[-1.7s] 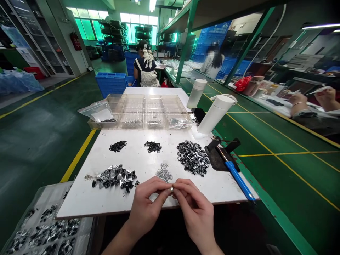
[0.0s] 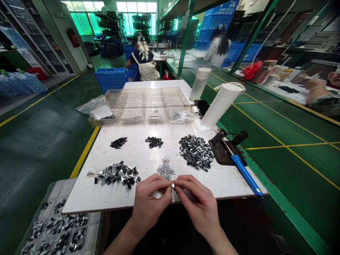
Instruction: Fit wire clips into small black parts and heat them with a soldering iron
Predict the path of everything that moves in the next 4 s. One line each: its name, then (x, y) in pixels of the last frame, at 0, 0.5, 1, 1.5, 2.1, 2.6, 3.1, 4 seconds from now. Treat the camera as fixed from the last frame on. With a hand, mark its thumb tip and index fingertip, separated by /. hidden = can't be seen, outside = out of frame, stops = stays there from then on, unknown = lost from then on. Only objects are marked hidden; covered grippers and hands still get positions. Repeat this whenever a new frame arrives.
small black and silver square part: (173, 186) (173, 186) (173, 187) (175, 192) (176, 194) (176, 194) (175, 191) (175, 187)
left hand: (170, 184)/(179, 183) (170, 185)/(179, 184) (175, 190)/(181, 184) (179, 199)/(181, 193) (179, 199)/(182, 194) (180, 199)/(181, 193) (179, 196)/(179, 190) (179, 192)/(178, 184)
right hand: (178, 187)/(171, 181) (178, 187)/(172, 182) (181, 182)/(178, 183) (167, 146)/(165, 149) (163, 147)/(159, 152) (160, 148)/(158, 151) (162, 150)/(162, 153) (188, 181)/(186, 180)

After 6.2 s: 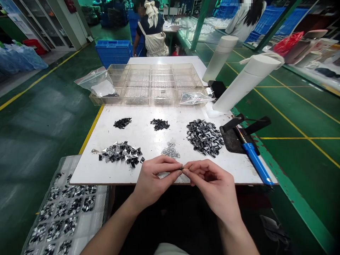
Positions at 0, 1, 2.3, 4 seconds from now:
blue soldering iron: (251, 154) (251, 154) (251, 154) (281, 169)
left hand: (181, 170)/(186, 166) (177, 168)/(179, 166) (182, 173)/(182, 168) (181, 170)/(183, 161)
right hand: (185, 170)/(188, 172) (183, 175)/(179, 169) (186, 175)/(182, 172) (274, 181)/(305, 155)

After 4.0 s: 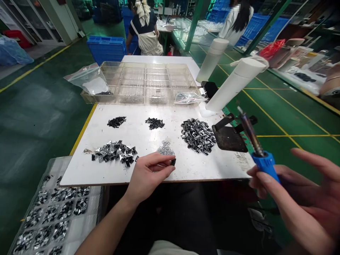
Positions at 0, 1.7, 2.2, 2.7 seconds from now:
blue soldering iron: (264, 163) hidden (232, 186) (230, 185)

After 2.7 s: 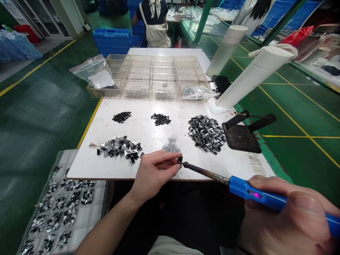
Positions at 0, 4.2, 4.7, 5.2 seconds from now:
blue soldering iron: (248, 191) hidden (255, 158) (256, 157)
small black and silver square part: (180, 160) (180, 159) (181, 162) (182, 167)
left hand: (181, 166)/(184, 156) (181, 165)/(185, 158) (182, 166)/(187, 159) (182, 172)/(189, 165)

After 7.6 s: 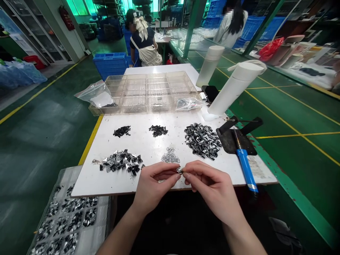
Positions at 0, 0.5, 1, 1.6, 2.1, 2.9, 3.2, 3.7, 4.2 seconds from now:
left hand: (181, 175)/(181, 168) (181, 175)/(183, 169) (179, 174)/(179, 163) (178, 171)/(176, 169) (180, 173)/(175, 172) (179, 170)/(181, 168) (178, 172)/(180, 170) (181, 174)/(182, 164) (182, 176)/(182, 166)
right hand: (184, 174)/(182, 173) (183, 173)/(183, 173) (183, 175)/(178, 170) (184, 176)/(177, 167) (187, 177)/(179, 171) (185, 171)/(183, 164) (185, 171)/(181, 166) (182, 170)/(183, 161) (272, 160)/(272, 153)

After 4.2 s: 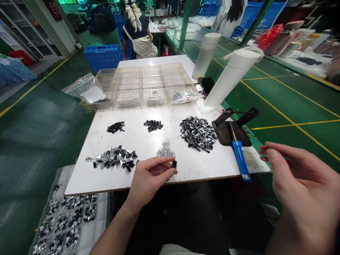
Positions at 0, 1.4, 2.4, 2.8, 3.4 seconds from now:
small black and silver square part: (174, 164) (179, 170) (177, 170) (173, 165) (173, 163)
left hand: (177, 170)/(176, 160) (177, 173)/(180, 171) (176, 174)/(178, 171) (175, 170)/(176, 164) (175, 168)/(175, 159)
right hand: (267, 151)/(266, 143) (184, 173)/(180, 169) (182, 174)/(177, 169) (179, 170)/(173, 162) (177, 166)/(175, 163)

